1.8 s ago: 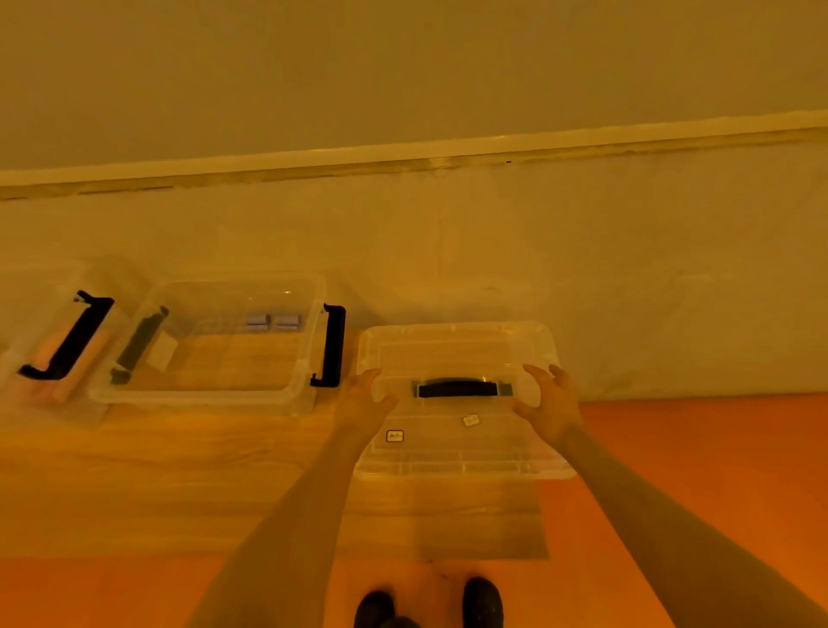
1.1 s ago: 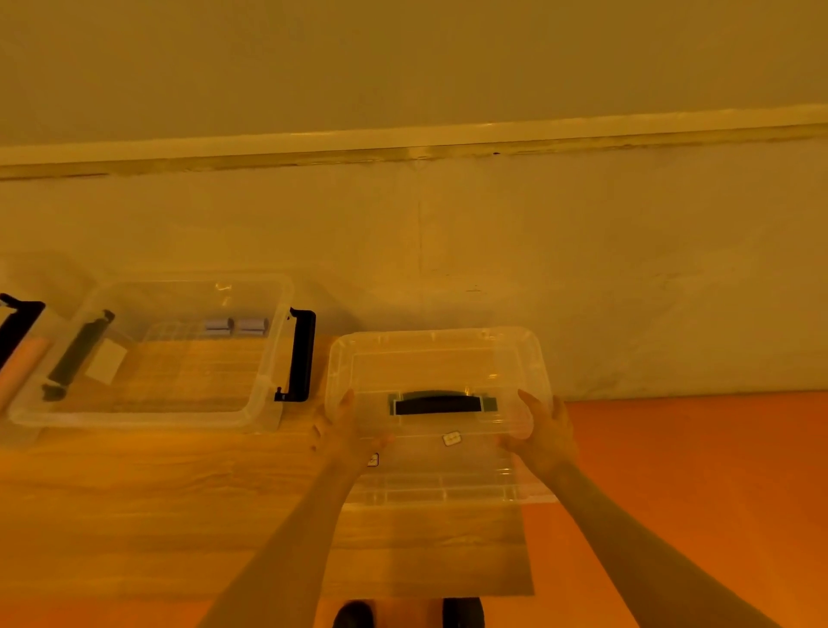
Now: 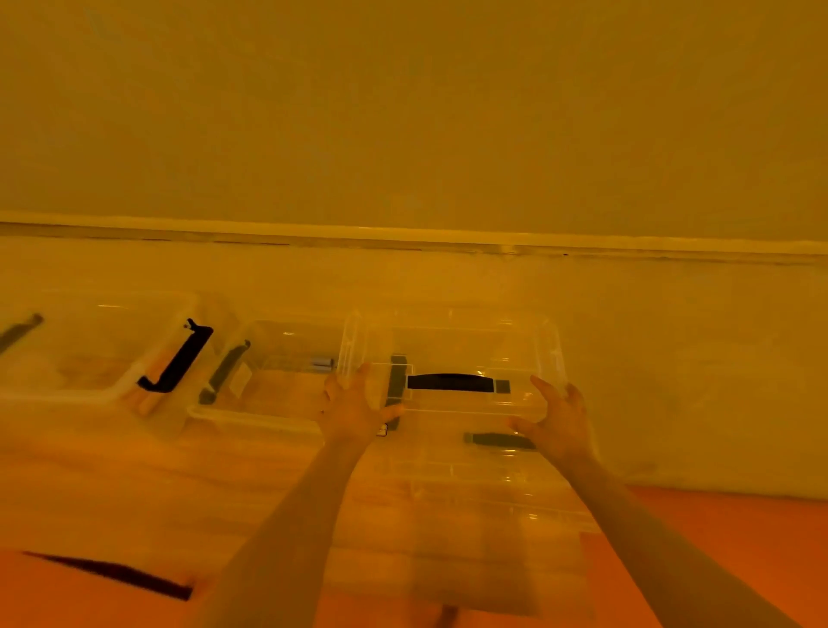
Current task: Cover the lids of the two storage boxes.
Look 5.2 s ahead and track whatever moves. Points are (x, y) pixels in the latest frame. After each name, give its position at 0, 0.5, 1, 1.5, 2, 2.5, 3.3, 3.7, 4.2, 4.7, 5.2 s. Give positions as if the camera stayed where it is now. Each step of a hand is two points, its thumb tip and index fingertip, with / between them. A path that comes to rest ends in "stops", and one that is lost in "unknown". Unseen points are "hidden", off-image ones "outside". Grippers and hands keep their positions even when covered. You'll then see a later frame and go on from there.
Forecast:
large clear lid with black handle: (453, 394) (313, 407) (264, 366) (207, 336) (136, 323) (75, 331) (65, 340) (66, 341) (52, 340) stops
left hand: (405, 403)/(362, 359) (231, 410)/(215, 378) (170, 365)/(165, 349) (107, 336)/(109, 325) (53, 312)/(64, 308) outside/(13, 316) outside/(3, 321) (0, 329)/(8, 322) (98, 321)/(112, 303) (123, 322)/(135, 304) (121, 321)/(134, 304)
right hand: (505, 418)/(536, 374) (364, 432)/(407, 382) (313, 380)/(349, 335) (246, 349)/(285, 308) (169, 338)/(217, 307) (107, 345)/(159, 313) (86, 349)/(146, 324) (85, 347)/(142, 323) (102, 344)/(150, 317) (115, 321)/(161, 305) (142, 332)/(177, 303)

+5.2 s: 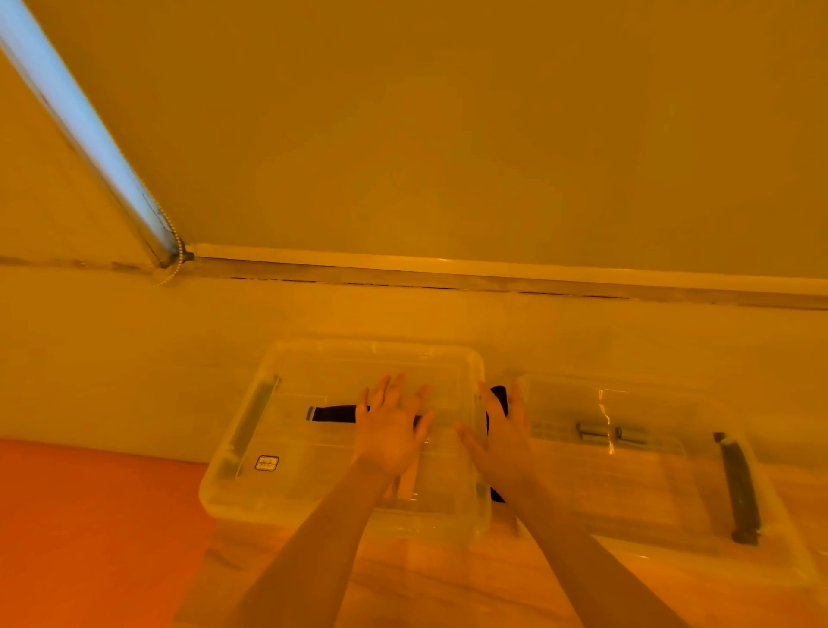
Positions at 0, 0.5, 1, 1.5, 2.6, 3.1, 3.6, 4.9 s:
left hand: (432, 406)/(426, 376) (422, 415)/(418, 383) (420, 415)/(417, 383) (282, 395)/(288, 381) (278, 417)/(249, 369) (279, 420)/(249, 368) (277, 417)/(256, 372) (569, 475)/(536, 418)
right hand: (455, 420)/(484, 377) (467, 419)/(480, 378) (441, 418)/(465, 380) (316, 410)/(344, 391) (270, 441)/(307, 430) (252, 449)/(289, 397) (254, 447)/(289, 395) (627, 501)/(637, 446)

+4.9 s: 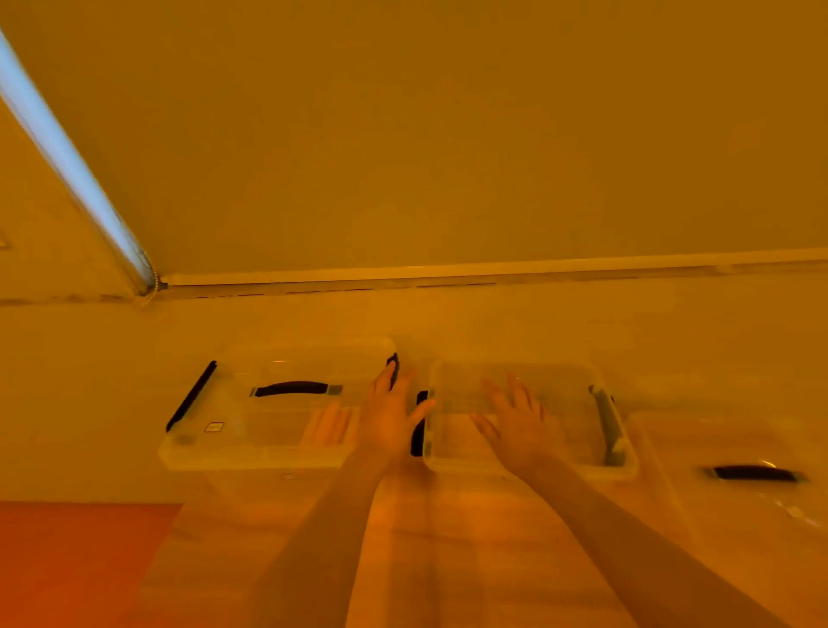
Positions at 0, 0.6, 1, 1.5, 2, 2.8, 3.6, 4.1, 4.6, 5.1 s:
small clear lid with black handle: (750, 483) (750, 483) (750, 483) (750, 483) (754, 485) (760, 467) (667, 378) (534, 407) (518, 404) (518, 412)
left hand: (431, 395)/(412, 362) (707, 437)/(677, 392) (722, 402)/(703, 367) (749, 416)/(704, 385) (716, 458)/(674, 418) (742, 475)/(670, 428) (650, 389)/(585, 350) (504, 412)/(457, 370) (486, 409)/(445, 373) (488, 413)/(450, 380)
right hand: (474, 410)/(485, 375) (780, 466)/(800, 433) (814, 443)/outside outside outside outside (733, 390)/(750, 345) (581, 424)/(612, 381) (558, 417)/(587, 378) (552, 423)/(583, 387)

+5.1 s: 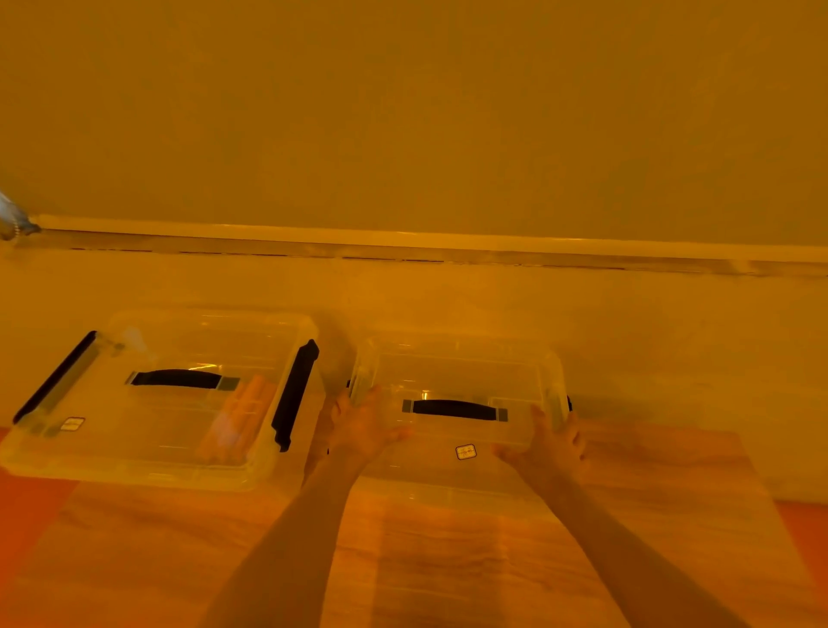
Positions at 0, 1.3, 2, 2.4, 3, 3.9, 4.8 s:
small clear lid with black handle: (455, 420) (458, 438) stops
left hand: (412, 426)/(378, 378) (441, 412)/(416, 378) (463, 406)/(435, 373) (462, 407)/(434, 373) (462, 407)/(433, 371) (464, 408)/(433, 372) (390, 417)/(368, 384)
right hand: (488, 443)/(536, 399) (513, 438)/(554, 394) (522, 425)/(564, 399) (525, 429)/(575, 400) (525, 427)/(570, 410) (526, 427)/(563, 417) (436, 424)/(458, 410)

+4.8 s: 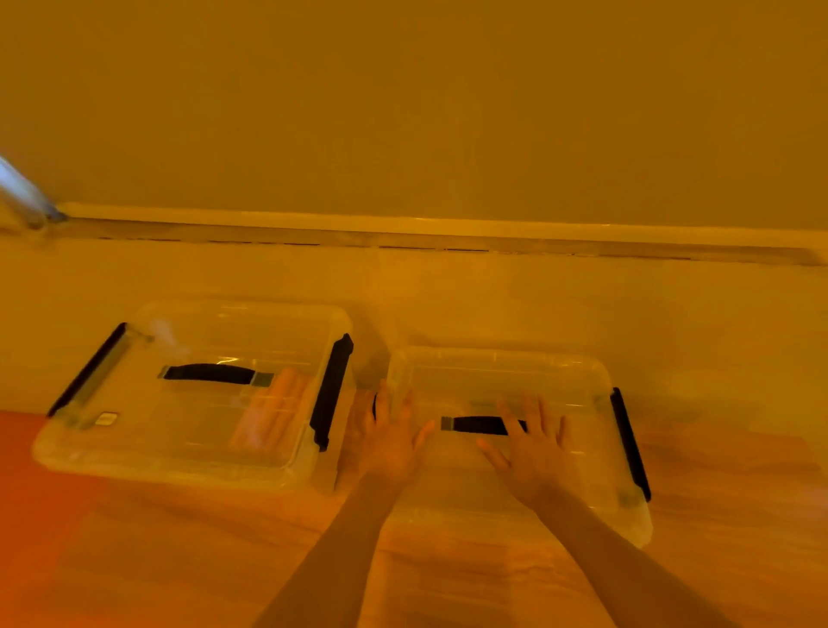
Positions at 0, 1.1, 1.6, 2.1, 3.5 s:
small clear lid with black handle: (502, 439) (540, 449) stops
small clear storage box with black latches: (501, 451) (538, 461) stops
left hand: (431, 417)/(407, 381) (455, 421)/(426, 384) (450, 421)/(421, 385) (458, 411)/(428, 370) (466, 413)/(445, 373)
right hand: (481, 426)/(501, 409) (520, 445)/(544, 424) (520, 447)/(544, 423) (521, 444)/(545, 428) (536, 443)/(544, 403)

